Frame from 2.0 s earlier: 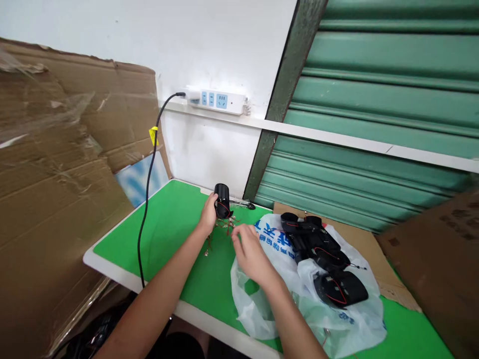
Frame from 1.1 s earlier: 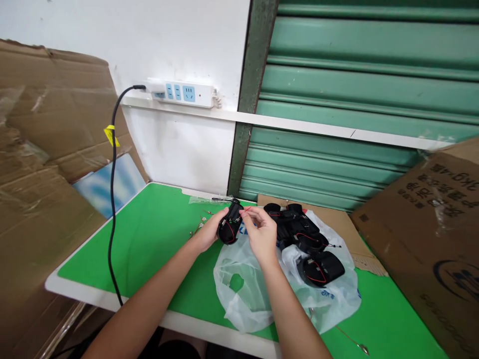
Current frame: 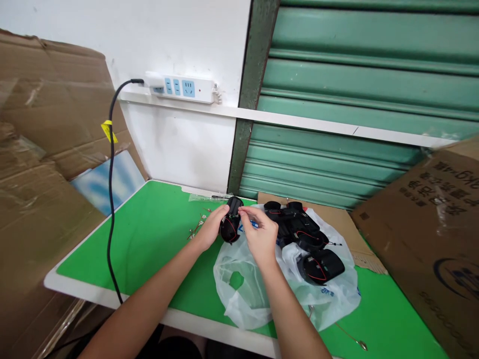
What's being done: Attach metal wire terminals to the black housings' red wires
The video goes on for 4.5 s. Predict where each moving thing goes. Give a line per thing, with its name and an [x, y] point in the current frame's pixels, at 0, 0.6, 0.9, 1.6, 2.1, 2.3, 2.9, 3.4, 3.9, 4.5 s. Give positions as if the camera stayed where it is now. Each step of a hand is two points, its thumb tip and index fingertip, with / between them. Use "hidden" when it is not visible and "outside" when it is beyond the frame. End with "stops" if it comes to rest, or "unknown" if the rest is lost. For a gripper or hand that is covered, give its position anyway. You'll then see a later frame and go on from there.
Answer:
metal terminal with short red wire: [240, 209] [238, 210] [237, 210] [235, 214] [235, 215] [235, 216] [230, 219] [229, 224] stops
left hand: [229, 205]/[237, 206] [228, 204]/[236, 204] [229, 203]/[236, 205] [231, 206]/[236, 210] [229, 206]/[233, 213] [229, 206]/[234, 212] [227, 216]/[232, 209] [233, 222]/[235, 208] stops
right hand: [242, 211]/[239, 209] [241, 212]/[236, 209] [240, 213]/[236, 209] [237, 215]/[232, 216] [238, 216]/[234, 217] [237, 216]/[233, 218] [234, 219]/[228, 219] [232, 225]/[232, 205] stops

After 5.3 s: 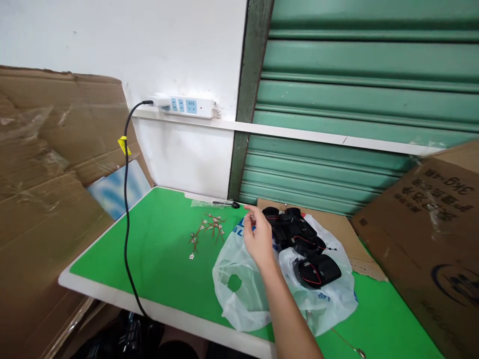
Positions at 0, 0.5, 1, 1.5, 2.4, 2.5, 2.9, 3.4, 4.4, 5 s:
black plastic housing with red wire: [278, 216] [277, 217] [276, 212] [231, 208] [235, 210] [233, 207] [240, 210] [233, 224] stops
right hand: [248, 222]/[242, 210] [260, 218]/[265, 213] [261, 215]/[260, 211] [235, 223]/[234, 217] [250, 209]/[252, 210] [243, 212]/[245, 213] [249, 213]/[250, 211] [249, 209]/[251, 212] [237, 221]/[230, 215] [238, 222]/[238, 211]

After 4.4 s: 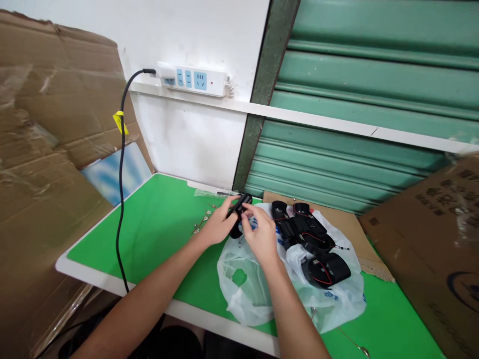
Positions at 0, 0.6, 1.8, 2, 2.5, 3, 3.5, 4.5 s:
right hand: [245, 215]/[239, 208] [246, 216]/[247, 204] [248, 216]/[249, 208] [247, 216]/[247, 209] [246, 218]/[244, 209] [250, 213]/[252, 204] [247, 219]/[252, 193] [242, 219]/[250, 196]

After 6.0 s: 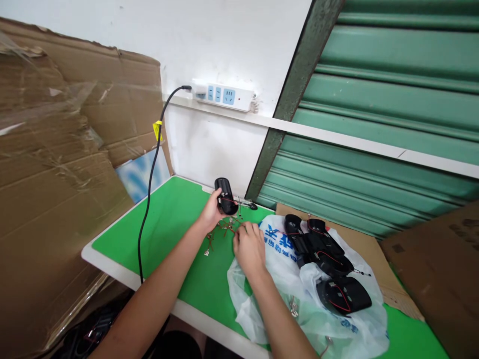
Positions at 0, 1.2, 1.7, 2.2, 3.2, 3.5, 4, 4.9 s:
black plastic housing with red wire: [225, 196] [240, 219] [240, 220] [241, 219] [249, 227] stops
metal terminal with short red wire: [234, 230] [258, 226] [260, 226] [261, 220] [256, 228] [254, 228] stops
left hand: [221, 190]/[233, 195] [246, 214]/[257, 218] [246, 214]/[258, 220] [243, 208]/[259, 211] [247, 219]/[257, 229] [247, 219]/[257, 229] [250, 220]/[254, 227] [251, 222]/[256, 223]
right hand: [238, 233]/[235, 235] [258, 229]/[256, 235] [263, 227]/[260, 232] [263, 222]/[263, 218] [259, 226]/[256, 229] stops

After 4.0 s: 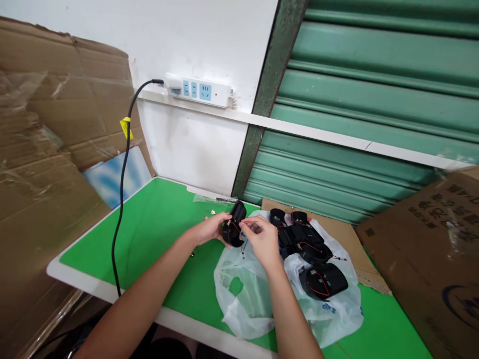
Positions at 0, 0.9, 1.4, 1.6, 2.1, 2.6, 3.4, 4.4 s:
left hand: [234, 217]/[238, 224] [234, 219]/[241, 219] [237, 224]/[239, 217] [237, 223]/[239, 218] [234, 223]/[237, 218] [236, 222]/[240, 206] [238, 227]/[239, 218] [237, 226]/[238, 218]
right hand: [242, 223]/[240, 224] [241, 223]/[237, 225] [242, 225]/[237, 226] [243, 225]/[238, 226] [242, 225]/[238, 227] [243, 227]/[246, 206] [238, 230]/[242, 217] [237, 229]/[241, 212]

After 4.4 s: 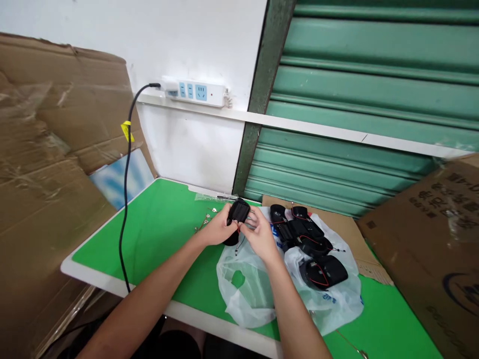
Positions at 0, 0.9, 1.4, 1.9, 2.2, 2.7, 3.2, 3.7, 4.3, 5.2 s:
black plastic housing with red wire: [283, 226] [283, 226] [283, 226] [284, 223] [273, 216] [240, 212] [234, 209] [242, 218] [239, 215] [239, 214]
right hand: [238, 224]/[241, 208] [293, 217]/[290, 225] [281, 213]/[276, 212] [262, 223]/[264, 225] [259, 220]/[256, 218] [240, 227]/[231, 221] [257, 214]/[254, 210] [253, 209]/[253, 208] [247, 216]/[239, 213] [247, 218]/[250, 206]

